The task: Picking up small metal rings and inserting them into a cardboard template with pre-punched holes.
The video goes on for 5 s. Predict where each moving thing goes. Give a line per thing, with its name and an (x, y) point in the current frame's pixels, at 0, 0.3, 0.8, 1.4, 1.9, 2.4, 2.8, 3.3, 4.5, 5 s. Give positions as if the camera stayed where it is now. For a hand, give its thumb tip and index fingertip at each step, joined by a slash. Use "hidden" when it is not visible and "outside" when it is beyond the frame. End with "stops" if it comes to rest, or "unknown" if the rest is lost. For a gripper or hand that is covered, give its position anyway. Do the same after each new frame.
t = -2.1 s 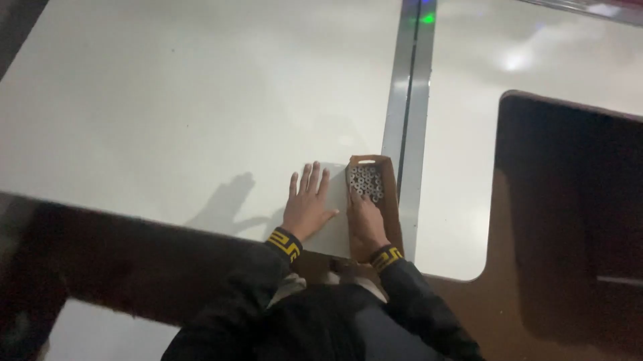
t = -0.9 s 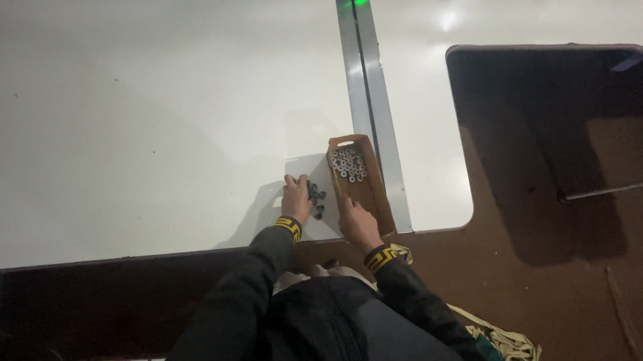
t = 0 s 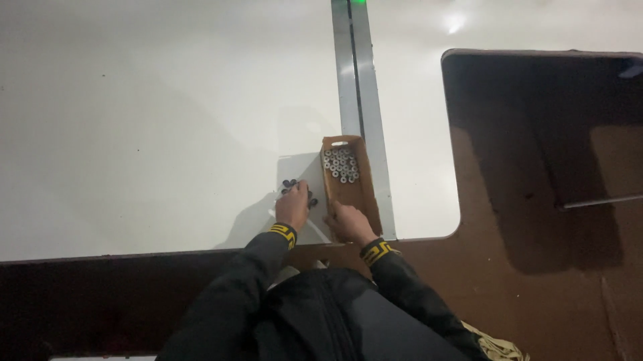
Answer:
bunch of silver metal rings: (342, 165) (342, 165) (342, 160) (349, 195) (338, 206) (338, 206) (338, 206) (338, 206) (338, 206) (343, 201)
left hand: (303, 205)/(304, 192) (321, 182)/(313, 177) (331, 172)/(321, 155) (326, 169)/(322, 151) stops
right hand: (326, 218)/(331, 211) (330, 217)/(332, 209) (331, 188)/(334, 162) (332, 210)/(332, 198) (329, 177)/(329, 153) (331, 203)/(330, 175) (329, 180)/(327, 159) (332, 205)/(331, 178) (337, 170)/(342, 153) (335, 208)/(335, 180)

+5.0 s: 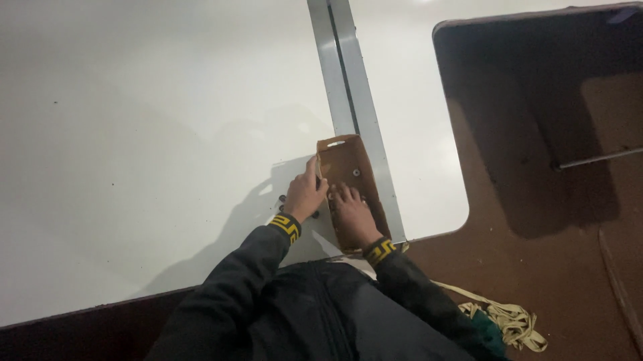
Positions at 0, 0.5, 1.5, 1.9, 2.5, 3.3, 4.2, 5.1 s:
bunch of dark metal rings: (283, 203) (283, 203) (307, 208) (307, 207) (283, 204) stops
small metal ring with dark core: hidden hidden hidden hidden (313, 188) (334, 170) stops
left hand: (327, 180)/(319, 158) (327, 181)/(317, 159) (304, 209)/(306, 205) (303, 207)/(304, 196) (319, 190)/(320, 181) (317, 161)/(311, 139) (335, 178)/(332, 175) (334, 174)/(332, 171)
right hand: (337, 219)/(333, 189) (339, 226)/(335, 199) (336, 208)/(335, 200) (339, 200)/(340, 192) (338, 195)/(336, 185) (336, 176)/(331, 161) (337, 175)/(335, 158) (341, 173)/(339, 161)

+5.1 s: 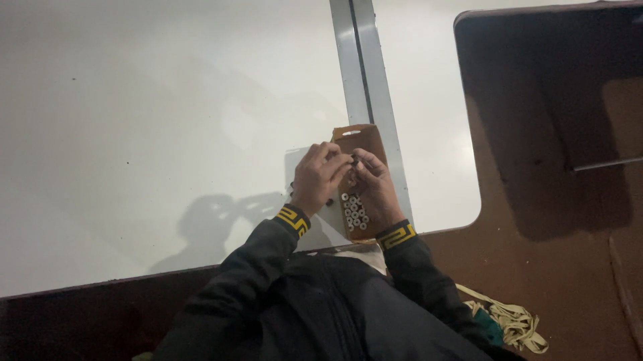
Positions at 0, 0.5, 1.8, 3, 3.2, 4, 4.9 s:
small metal ring with dark core: (354, 160) (356, 163) (362, 159) (361, 165) stops
left hand: (349, 163)/(348, 160) (352, 168)/(346, 167) (346, 154)/(356, 154) (349, 177)/(355, 139) (345, 172)/(341, 132) (364, 163)/(364, 163) (355, 170)/(366, 166)
right hand: (356, 163)/(354, 151) (355, 165)/(351, 154) (362, 164)/(365, 152) (359, 167)/(362, 158) stops

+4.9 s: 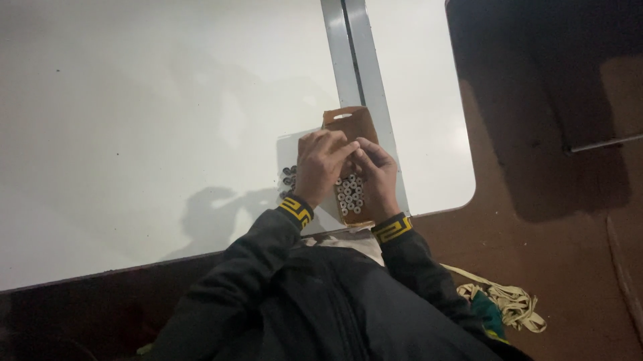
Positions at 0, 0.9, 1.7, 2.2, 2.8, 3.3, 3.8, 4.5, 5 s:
small metal ring with dark core: (357, 148) (369, 157) (356, 147) (347, 137) (343, 131) (342, 131) (330, 122) (344, 129) (344, 133)
left hand: (346, 152)/(357, 147) (332, 187)/(354, 166) (358, 151)/(359, 143) (351, 137)/(352, 133) (347, 132)/(350, 129) (349, 131)/(349, 123) (332, 123)/(333, 118) (349, 130)/(354, 121) (347, 135)/(350, 126)
right hand: (354, 150)/(355, 140) (372, 162)/(375, 152) (370, 147)/(357, 133) (364, 151)/(359, 151) (344, 154)/(347, 124) (345, 144)/(341, 149) (350, 155)/(346, 158) (358, 129)/(342, 134) (347, 132)/(345, 152)

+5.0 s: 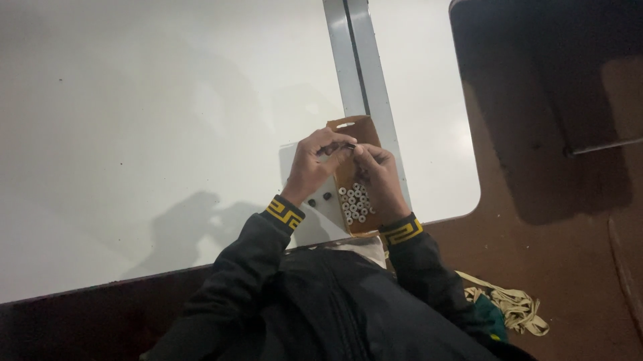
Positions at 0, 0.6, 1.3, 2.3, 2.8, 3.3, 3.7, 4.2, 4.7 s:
small metal ring with dark core: (350, 146) (366, 143) (357, 156) (338, 141) (326, 134) (332, 133) (343, 138) (361, 154) (366, 159)
left hand: (352, 149)/(355, 139) (323, 143)/(328, 137) (358, 157)/(363, 145) (341, 143)/(343, 141) (327, 132)/(331, 132) (333, 136)/(336, 132) (346, 142)/(349, 139) (363, 151)/(360, 150) (364, 146)/(364, 151)
right hand: (353, 145)/(351, 165) (370, 140)/(360, 152) (359, 150)/(351, 169) (353, 151)/(346, 154) (361, 155)/(353, 159) (334, 169)/(331, 174) (361, 173)/(353, 151) (365, 164)/(364, 148) (364, 165)/(366, 142)

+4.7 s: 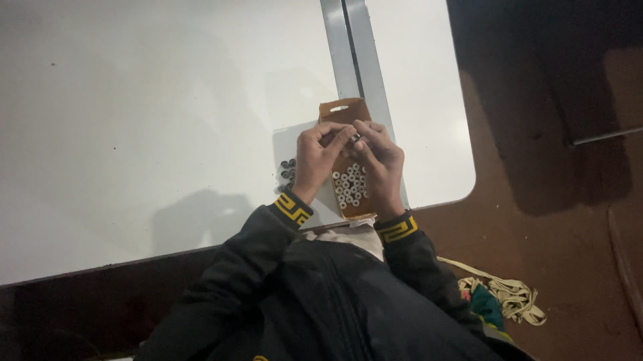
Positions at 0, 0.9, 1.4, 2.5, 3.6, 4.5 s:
small metal ring with dark core: (356, 137) (368, 132) (363, 130) (362, 134) (373, 134) (377, 127)
left hand: (353, 124)/(355, 130) (347, 135)/(355, 130) (349, 142)/(361, 137) (333, 136)/(346, 106) (316, 111)/(312, 92) (292, 153)/(294, 156)
right hand: (353, 143)/(356, 120) (366, 137)/(370, 125) (362, 133)/(365, 124) (362, 139)/(363, 127) (372, 139)/(375, 126) (374, 128)/(378, 116)

